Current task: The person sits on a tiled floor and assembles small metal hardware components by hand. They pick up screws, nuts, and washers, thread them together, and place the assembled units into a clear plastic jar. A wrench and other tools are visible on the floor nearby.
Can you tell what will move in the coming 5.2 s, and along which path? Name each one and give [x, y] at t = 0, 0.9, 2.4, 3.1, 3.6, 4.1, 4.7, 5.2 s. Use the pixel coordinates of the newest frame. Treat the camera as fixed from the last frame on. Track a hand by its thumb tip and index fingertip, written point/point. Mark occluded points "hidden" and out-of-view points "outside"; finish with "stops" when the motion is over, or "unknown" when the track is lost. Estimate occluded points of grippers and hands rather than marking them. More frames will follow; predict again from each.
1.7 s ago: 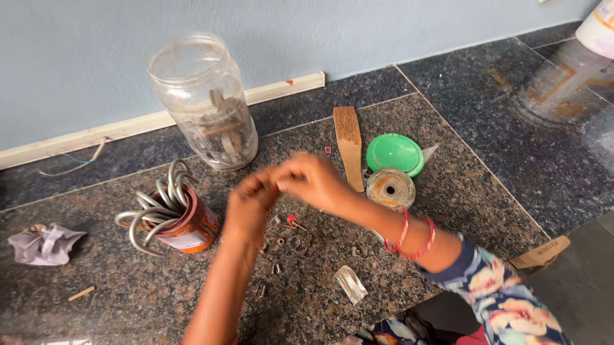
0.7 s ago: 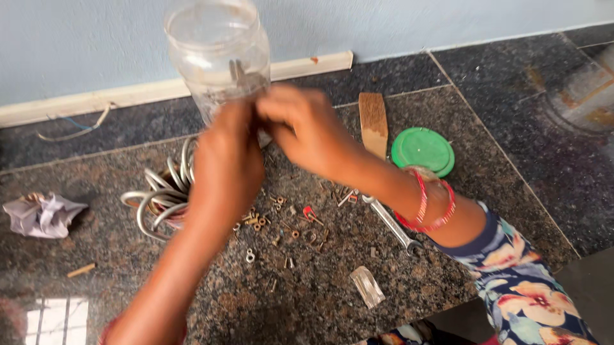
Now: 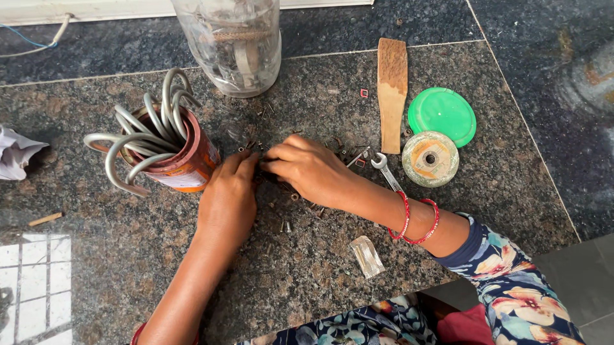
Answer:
small brass and steel fitting: hidden hidden hidden [300, 155] [297, 158] outside hidden hidden
bunch of small bolts and nuts: hidden hidden hidden hidden [267, 174] outside hidden hidden
left hand: [246, 180]/[254, 153] [243, 188]/[255, 168] [264, 198]/[272, 190] [271, 193]/[274, 186] [270, 179]/[266, 168] outside [258, 16]/outside [330, 159]/[341, 145]
right hand: [280, 175]/[268, 167] [283, 176]/[273, 169] [311, 170]/[304, 166] [303, 156]/[303, 152] [299, 152]/[293, 152] outside outside [360, 148]/[356, 144]

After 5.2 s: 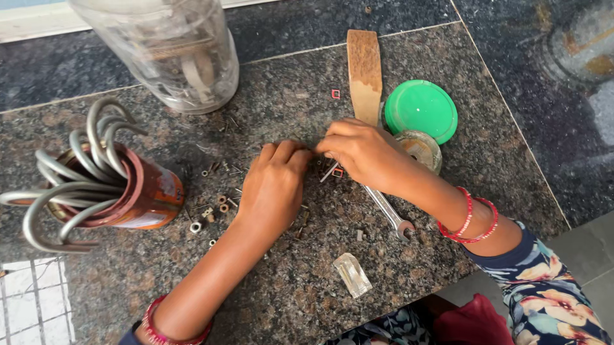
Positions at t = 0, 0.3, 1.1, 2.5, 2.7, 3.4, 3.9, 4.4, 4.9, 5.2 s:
left hand: [295, 172]/[306, 155] [293, 170]/[303, 156] [295, 183]/[308, 171] [301, 160]/[295, 157] [303, 160]/[296, 159] outside [171, 73]/[148, 29] [203, 188]/[207, 144] [199, 194]/[202, 179] [202, 194]/[204, 181]
right hand: [326, 155]/[322, 151] [329, 156]/[323, 153] [342, 171]/[335, 163] [338, 172]/[344, 166] [333, 161]/[336, 157] outside [214, 33]/[201, 25] [275, 147]/[248, 141] [259, 152]/[251, 148] [248, 181]/[247, 171]

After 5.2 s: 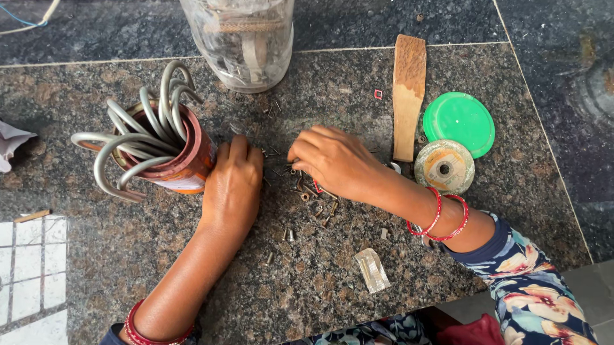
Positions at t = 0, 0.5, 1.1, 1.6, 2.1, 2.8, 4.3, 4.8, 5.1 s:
left hand: [246, 174]/[250, 162] [245, 175]/[250, 163] [257, 156]/[268, 142] outside [253, 106]/[262, 88] [244, 201]/[258, 170] [271, 184]/[274, 172] [270, 192]/[268, 180] [260, 199]/[268, 183]
right hand: [295, 168]/[296, 159] [291, 176]/[294, 171] [301, 137]/[298, 129] outside [286, 92]/[278, 85] [314, 162]/[296, 156] [325, 182]/[318, 176] [326, 179]/[328, 177] [330, 198]/[334, 195]

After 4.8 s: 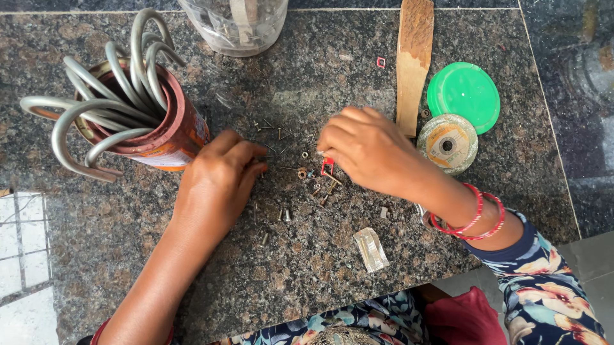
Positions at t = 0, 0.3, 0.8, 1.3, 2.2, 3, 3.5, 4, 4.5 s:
silver hex nut: [234, 185] [234, 185] [234, 185] [234, 185] [234, 185] hidden hidden [242, 173] hidden
thin silver nail: hidden [325, 173] [325, 172] [324, 144] hidden hidden hidden hidden hidden
left hand: [263, 168]/[261, 155] [251, 176]/[260, 158] [244, 174]/[258, 168] [250, 170]/[259, 160] outside [258, 179]/[266, 156] [241, 179]/[245, 168] [227, 179]/[243, 168] [221, 184]/[243, 172]
right hand: [325, 155]/[327, 153] [328, 176]/[332, 172] [328, 173]/[332, 171] [328, 147]/[325, 140] outside [321, 158]/[318, 153] [318, 168]/[327, 164] [316, 164]/[303, 156] [334, 137]/[325, 121]

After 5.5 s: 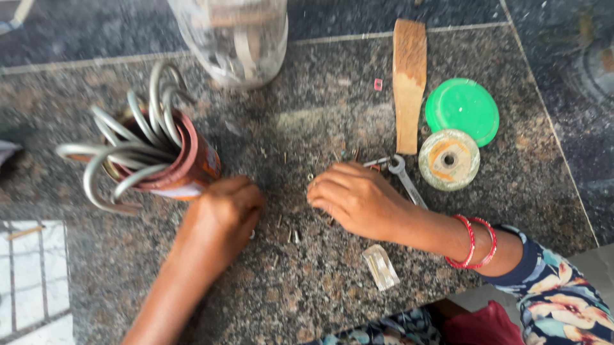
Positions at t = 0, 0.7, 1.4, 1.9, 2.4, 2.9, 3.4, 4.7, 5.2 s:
left hand: [258, 214]/[257, 206] outside [274, 68]/[283, 45] [281, 223]/[294, 197] [260, 240]/[293, 221] [265, 236]/[276, 226] [272, 233]/[287, 215] [246, 35]/[250, 30] outside
right hand: [315, 207]/[318, 200] outside [307, 80]/[304, 66] [312, 216]/[308, 210] [327, 224]/[308, 220] [325, 221]/[316, 213] [328, 214]/[321, 208] [320, 29]/[312, 11] outside

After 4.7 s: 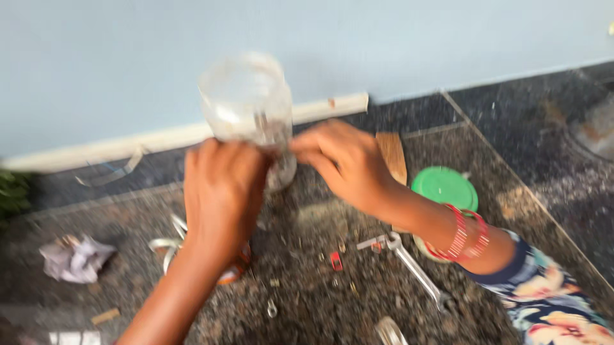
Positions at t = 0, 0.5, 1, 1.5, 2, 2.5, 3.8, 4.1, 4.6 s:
small red plastic clip: [336, 261] [336, 261] [336, 261] [336, 261] [336, 261] [336, 261] [330, 240] [327, 240] [321, 240]
silver hex nut: [272, 310] [272, 310] [266, 299] [262, 292] [259, 292] [272, 289] [295, 265] [292, 263] [287, 260]
left hand: [265, 163]/[267, 161] [220, 74]/[215, 62] [265, 286]/[263, 274] [265, 303]/[268, 288] [264, 301]/[263, 289] [276, 300]/[280, 287] [300, 271]/[303, 262] [301, 272]/[303, 263] [290, 267]/[292, 257]
right hand: [308, 153]/[301, 146] [247, 65]/[240, 56] [295, 262]/[287, 259] [298, 287]/[297, 286] [291, 323]/[288, 320] [334, 237]/[336, 233] [327, 246]/[334, 240] [324, 252]/[329, 243] [312, 313]/[302, 307]

